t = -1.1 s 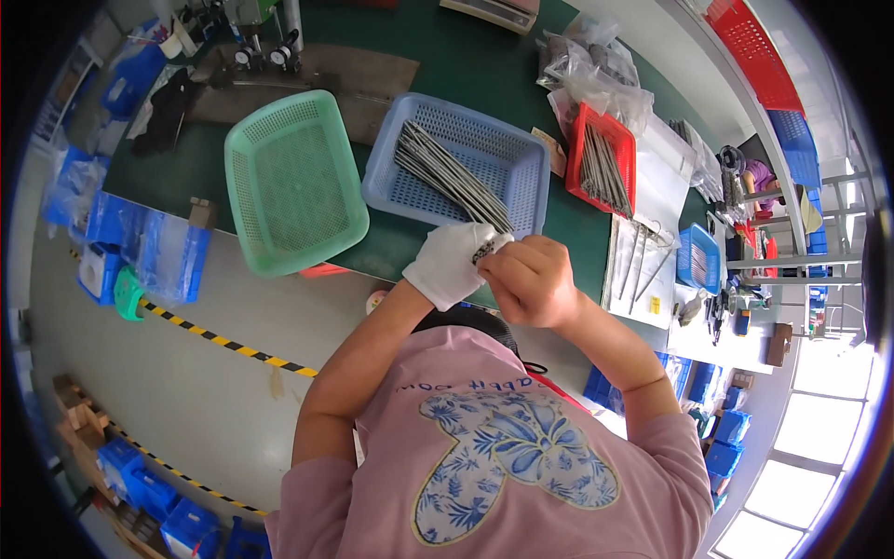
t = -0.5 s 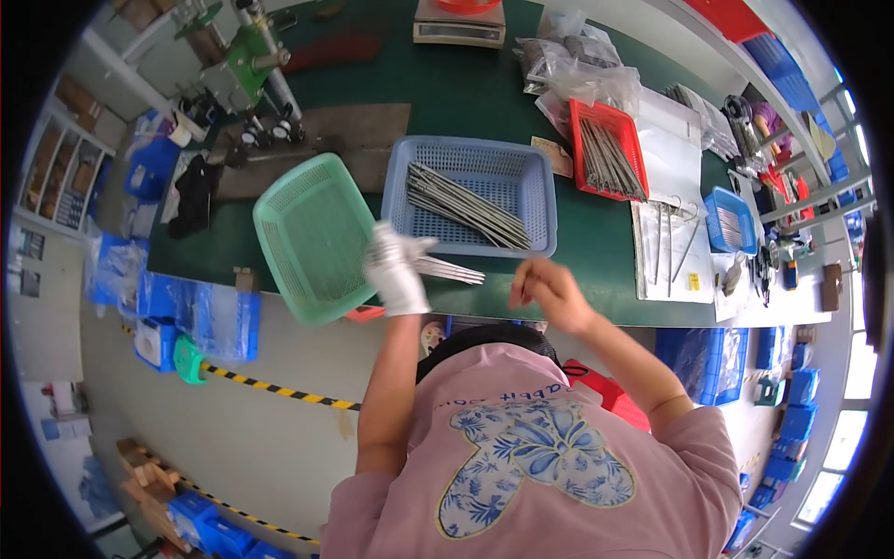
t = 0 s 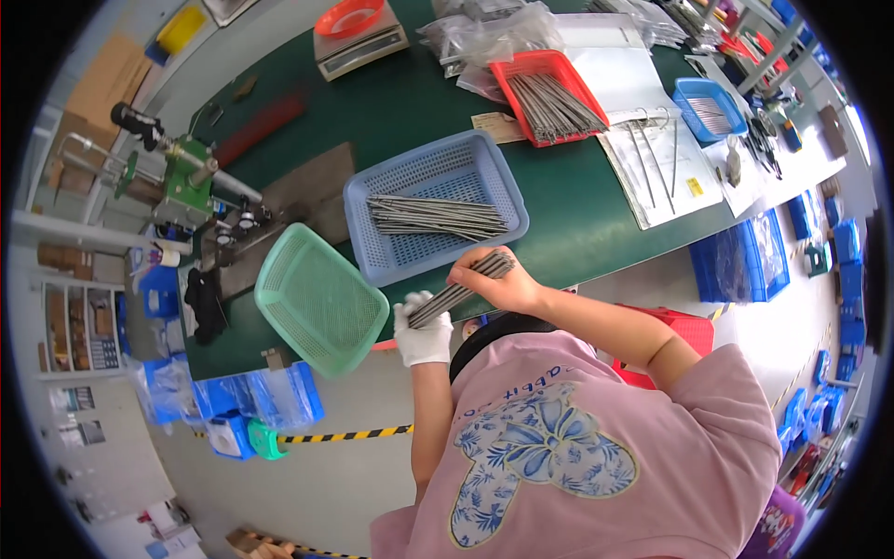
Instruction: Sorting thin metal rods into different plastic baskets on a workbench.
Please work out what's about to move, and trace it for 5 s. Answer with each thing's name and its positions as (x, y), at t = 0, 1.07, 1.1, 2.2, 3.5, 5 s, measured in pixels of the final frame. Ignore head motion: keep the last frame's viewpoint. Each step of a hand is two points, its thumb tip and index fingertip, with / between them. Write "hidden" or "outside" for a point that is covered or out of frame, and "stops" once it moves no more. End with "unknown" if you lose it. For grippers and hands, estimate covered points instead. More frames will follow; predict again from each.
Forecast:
bundle of thin metal rods: (460, 288) (453, 280) (455, 279) (466, 276) (473, 273) (477, 267)
left hand: (394, 303)/(405, 311) (478, 265)/(483, 262) (480, 265)/(484, 262) (486, 266)/(485, 263) stops
right hand: (453, 281)/(451, 280) (489, 244)/(483, 242) (484, 247)/(478, 245) (467, 264)/(461, 261) (470, 269)/(463, 271) (465, 277)/(458, 275)

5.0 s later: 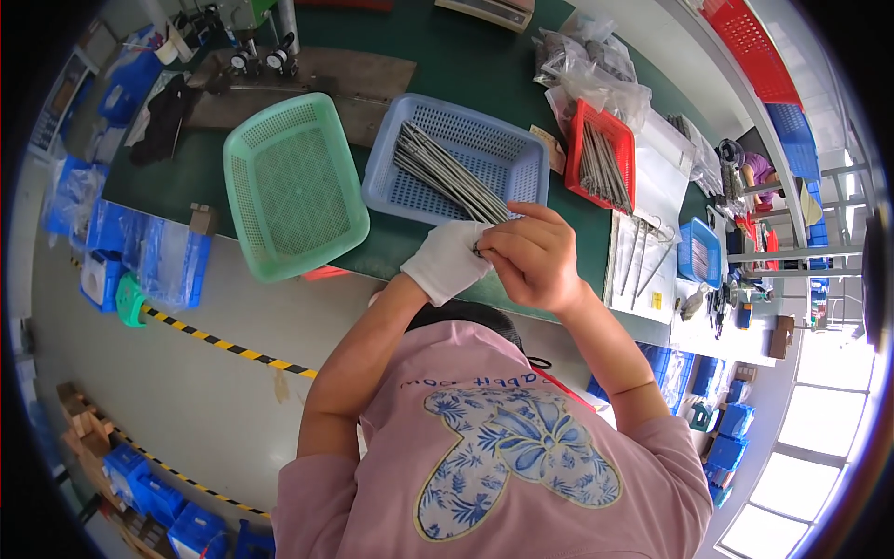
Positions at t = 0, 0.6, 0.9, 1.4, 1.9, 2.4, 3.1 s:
bundle of thin metal rods: (481, 249) (481, 247) (484, 248) (522, 275) (464, 189) hidden hidden
white work glove: (693, 305) (693, 305) (693, 305) (693, 305) (693, 305) (700, 299) (632, 322)
left hand: (495, 254)/(496, 250) (500, 255)/(502, 252) (500, 256)/(499, 254) (570, 272)/(521, 274) (479, 213)/(459, 206) (478, 212)/(474, 202) (598, 308)/(591, 303)
right hand: (493, 251)/(493, 245) (503, 250)/(501, 247) (509, 253)/(505, 250) (613, 280)/(607, 276) (562, 370)/(558, 366) (675, 298)/(673, 297) (612, 336)/(612, 331)

